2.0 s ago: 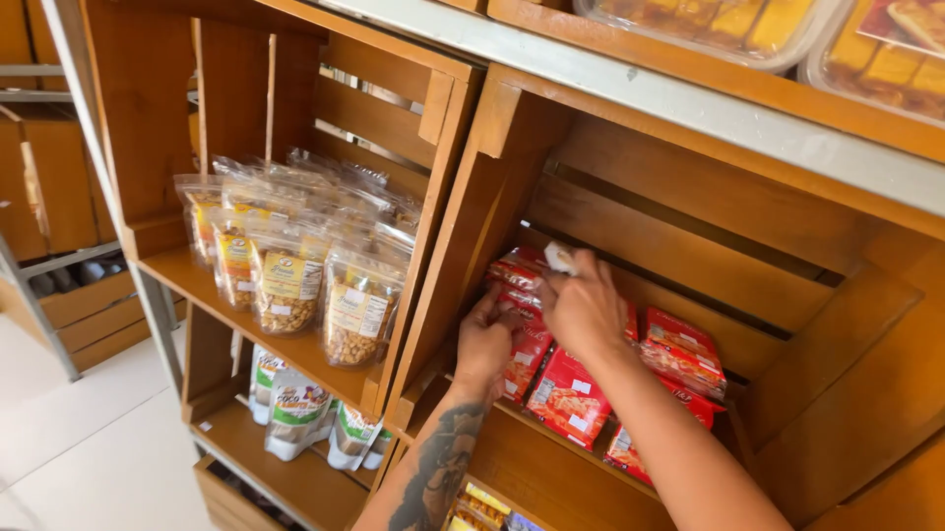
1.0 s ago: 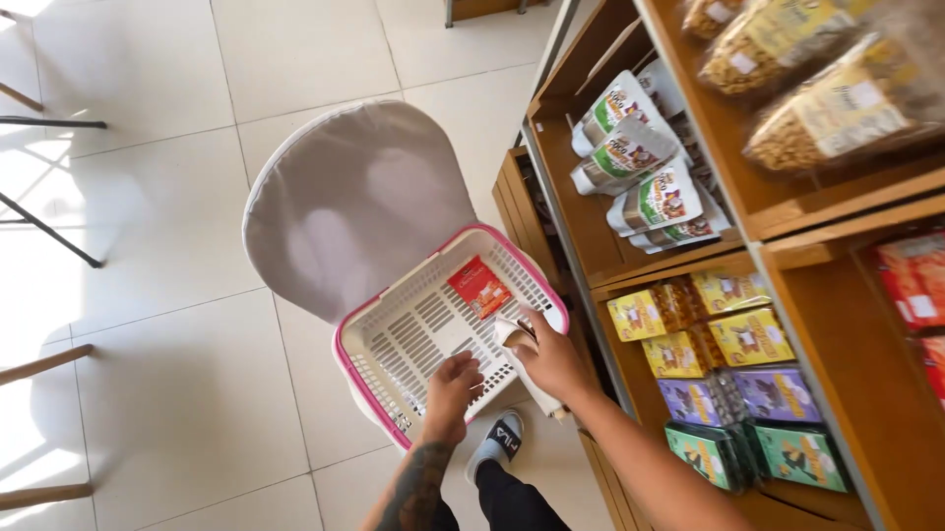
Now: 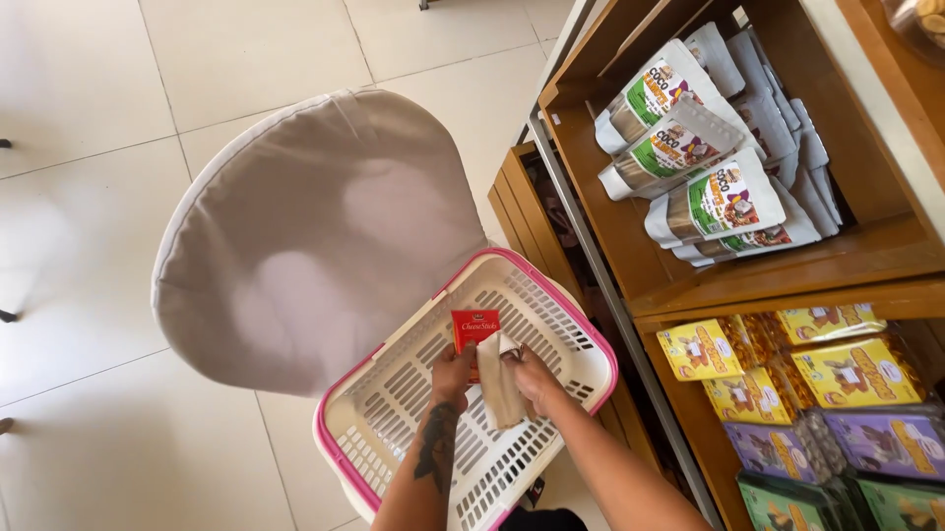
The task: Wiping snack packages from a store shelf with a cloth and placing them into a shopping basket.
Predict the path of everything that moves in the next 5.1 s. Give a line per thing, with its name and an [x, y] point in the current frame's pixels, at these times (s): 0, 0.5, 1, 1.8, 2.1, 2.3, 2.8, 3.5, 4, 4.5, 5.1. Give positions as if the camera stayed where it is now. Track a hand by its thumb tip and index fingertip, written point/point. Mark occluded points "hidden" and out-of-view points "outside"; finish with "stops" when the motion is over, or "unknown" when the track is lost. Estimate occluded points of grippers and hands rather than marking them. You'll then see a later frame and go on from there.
beige wiping cloth: [499, 383] [490, 396] outside [719, 463] outside outside outside outside outside outside outside
red CheeseSticks packet: [475, 336] [463, 380] [552, 454] outside outside outside outside outside outside outside outside
left hand: [471, 345]/[475, 345] [467, 404]/[468, 367] [522, 523]/[526, 450] outside/[564, 499] [562, 500]/[580, 424] outside/[682, 517] [494, 515]/[654, 508] outside/[687, 512] outside/[696, 505] [473, 504]/[693, 480] outside/[557, 440]
right hand: [504, 357]/[507, 348] [533, 419]/[521, 367] outside [741, 504]/[731, 422] outside outside outside outside outside outside outside/[746, 523]

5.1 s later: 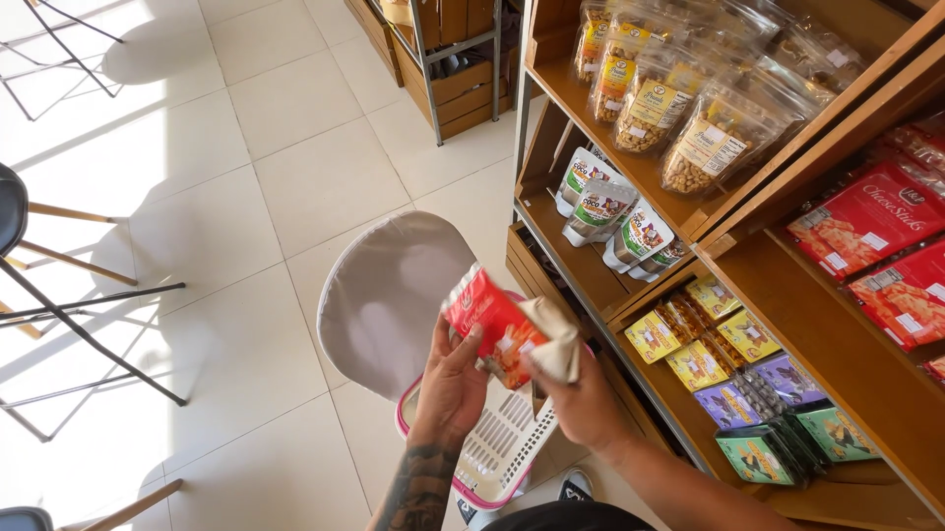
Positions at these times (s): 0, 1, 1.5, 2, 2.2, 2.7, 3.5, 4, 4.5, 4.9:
beige wiping cloth: [552, 342] [576, 289] [547, 329] [598, 324] [583, 326] [583, 379] [784, 447] [908, 352] [883, 290] [900, 275]
red CheeseSticks packet: [493, 327] [513, 352] [501, 324] [505, 339] [514, 346] [464, 326] [725, 321] [929, 247] [916, 195] outside
left hand: [468, 327]/[463, 301] [502, 358]/[505, 331] [495, 339]/[500, 314] [478, 340]/[484, 315] [492, 344]/[498, 316] [439, 325]/[447, 307] [733, 305]/[746, 266] [877, 236]/[885, 216] [873, 200]/[866, 183] [896, 205]/[863, 144]
right hand: [518, 369]/[533, 316] [565, 317]/[565, 264] [543, 363]/[543, 310] [604, 329]/[599, 299] [575, 333]/[568, 307] [587, 385]/[559, 355] [779, 384]/[752, 366] outside/[936, 279] [915, 243]/outside [923, 235]/outside

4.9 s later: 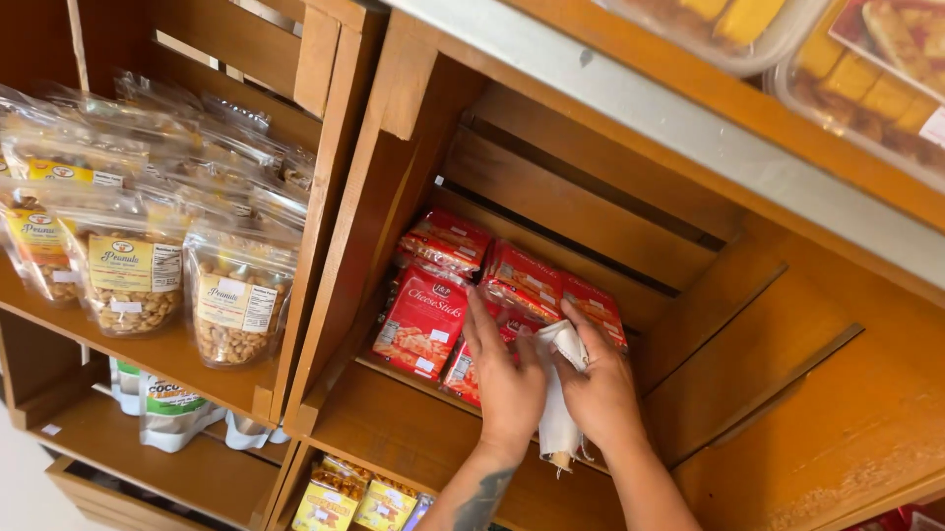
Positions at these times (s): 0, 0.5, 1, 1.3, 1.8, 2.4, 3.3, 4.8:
beige wiping cloth: [558, 395] [557, 350] [555, 368] [476, 485] outside outside outside outside
left hand: [524, 333]/[474, 283] [537, 320]/[509, 252] [520, 357]/[509, 293] [471, 476]/[435, 423] outside outside outside outside
right hand: [553, 350]/[567, 297] [567, 320]/[557, 256] [560, 344]/[569, 269] [488, 480]/[490, 411] outside outside outside outside

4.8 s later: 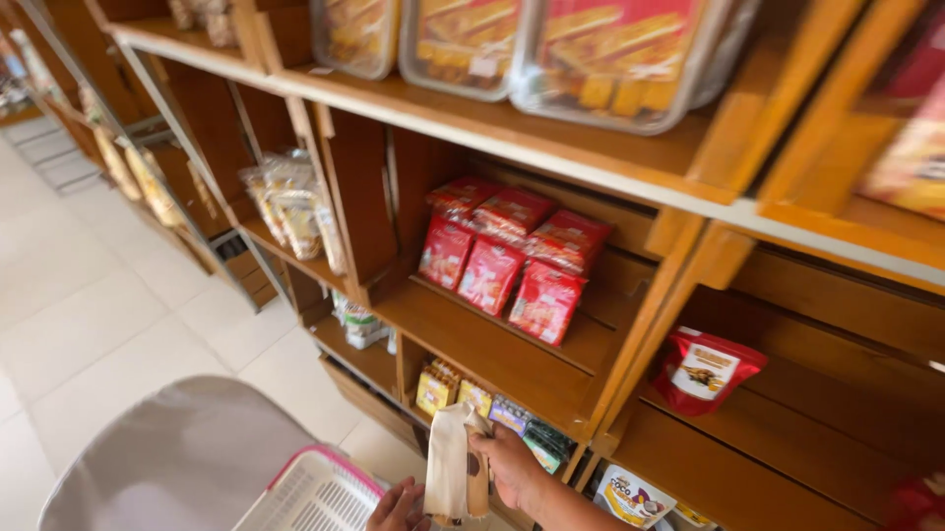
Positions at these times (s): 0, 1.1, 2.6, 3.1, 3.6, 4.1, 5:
beige wiping cloth: [455, 460] [524, 423] [714, 386] [604, 514] outside [481, 506] outside
red Rabbit snack pouch: [704, 372] [704, 372] [695, 354] [554, 510] outside outside outside
right hand: [471, 434]/[463, 426] [545, 425]/[540, 398] [737, 375]/[739, 358] [627, 473]/[609, 452] outside [516, 528]/[469, 501] outside

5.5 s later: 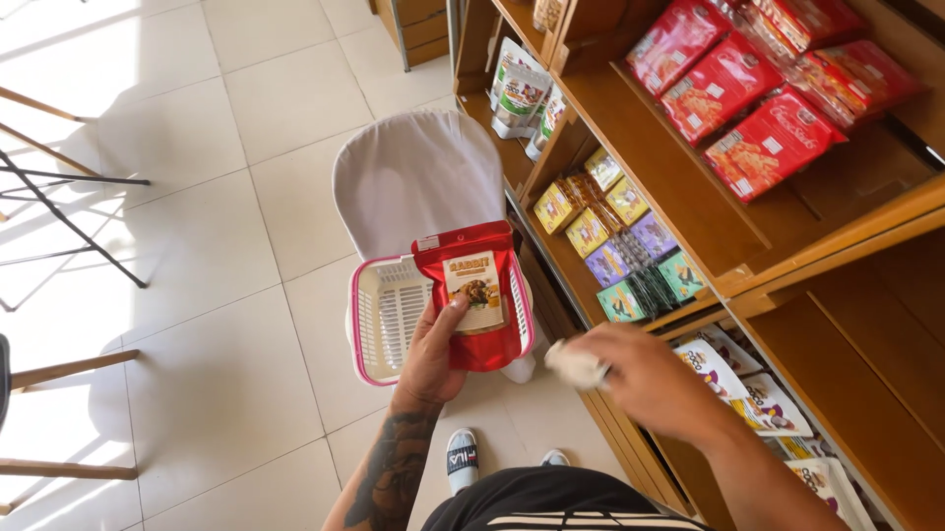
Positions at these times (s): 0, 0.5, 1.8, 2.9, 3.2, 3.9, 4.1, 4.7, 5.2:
beige wiping cloth: [576, 363] [590, 353] [485, 352] [492, 295] [545, 343] [800, 447] [857, 412] [852, 391] [863, 398]
red Rabbit snack pouch: [472, 295] [510, 306] [415, 293] [475, 320] [420, 298] [809, 317] [920, 316] [898, 299] [887, 301]
left hand: [464, 301]/[472, 271] [499, 333]/[502, 283] [398, 310]/[448, 269] [470, 335]/[466, 285] [423, 309]/[438, 259] [743, 345]/[758, 272] [827, 334]/[853, 264] [832, 305]/[849, 264] [816, 303]/[829, 259]
right hand: [598, 367]/[553, 342] [563, 301]/[551, 286] [517, 370]/[480, 339] [537, 309]/[482, 276] [566, 363]/[520, 339] [773, 362]/[778, 348] [888, 343]/[886, 335] [892, 324]/[889, 312] [905, 354]/[914, 328]

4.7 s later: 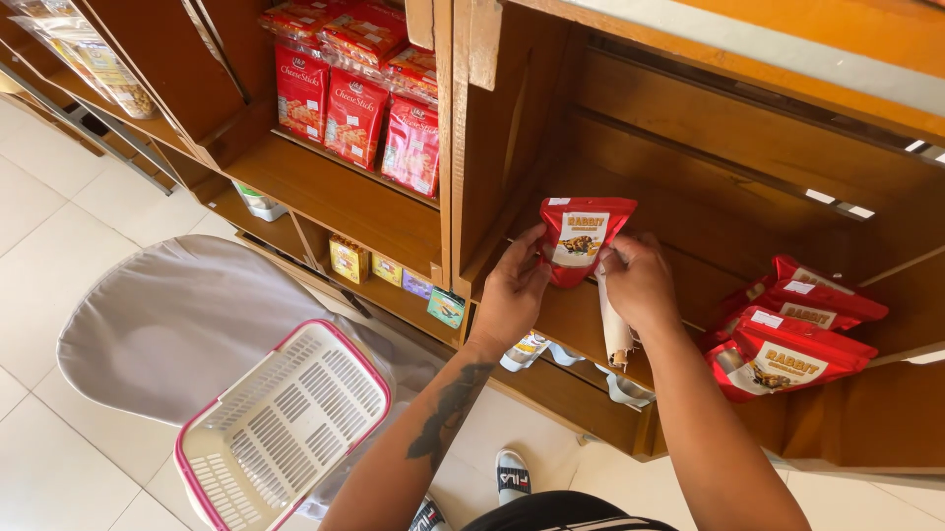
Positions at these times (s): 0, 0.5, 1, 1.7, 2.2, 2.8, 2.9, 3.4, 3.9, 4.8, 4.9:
beige wiping cloth: [614, 317] [616, 324] [702, 396] [829, 444] [613, 429] [359, 481] [360, 526] outside outside [397, 475] [403, 424]
red Rabbit snack pouch: [783, 361] [783, 361] [783, 361] [747, 355] [507, 394] [348, 411] [310, 447] [280, 466] [412, 447] [331, 420] [358, 412]
left hand: [547, 267]/[543, 226] [545, 266]/[534, 225] [608, 303]/[608, 269] [710, 376]/[709, 318] [538, 448]/[529, 395] [279, 474]/[346, 430] [235, 494]/[303, 442] [253, 510]/[257, 470] [425, 529]/[384, 450] [361, 460]/[315, 419] [371, 454]/[331, 417]
right hand: [607, 249]/[603, 239] [620, 273]/[617, 248] [702, 343]/[727, 296] [811, 365]/[807, 343] [582, 397]/[575, 342] [382, 530]/[329, 525] outside [363, 529]/[310, 526] [431, 500]/[386, 512] [439, 471]/[385, 463] [440, 457]/[386, 440]

